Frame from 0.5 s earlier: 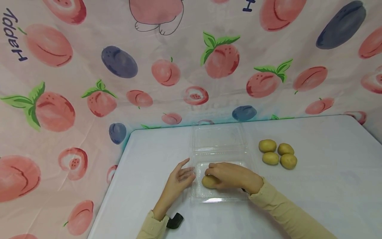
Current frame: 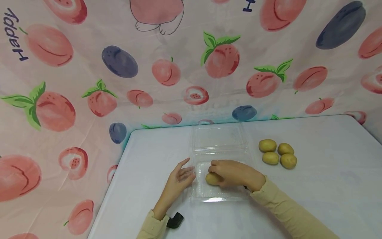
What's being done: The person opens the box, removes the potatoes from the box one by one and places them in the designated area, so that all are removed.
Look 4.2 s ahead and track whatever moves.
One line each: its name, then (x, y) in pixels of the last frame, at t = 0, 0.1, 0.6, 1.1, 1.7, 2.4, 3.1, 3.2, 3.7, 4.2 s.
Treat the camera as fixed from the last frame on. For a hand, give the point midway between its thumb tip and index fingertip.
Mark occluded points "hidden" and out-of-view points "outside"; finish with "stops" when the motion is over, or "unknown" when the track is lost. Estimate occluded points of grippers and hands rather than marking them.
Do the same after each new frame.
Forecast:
yellow potato: (214, 179) (215, 179) (218, 175) (223, 169) (232, 164) (241, 158) (249, 154) (250, 154) (255, 151) (260, 149)
right hand: (217, 179) (218, 178) (221, 176) (226, 170) (234, 166) (242, 160) (249, 156) (250, 156) (256, 153) (260, 152)

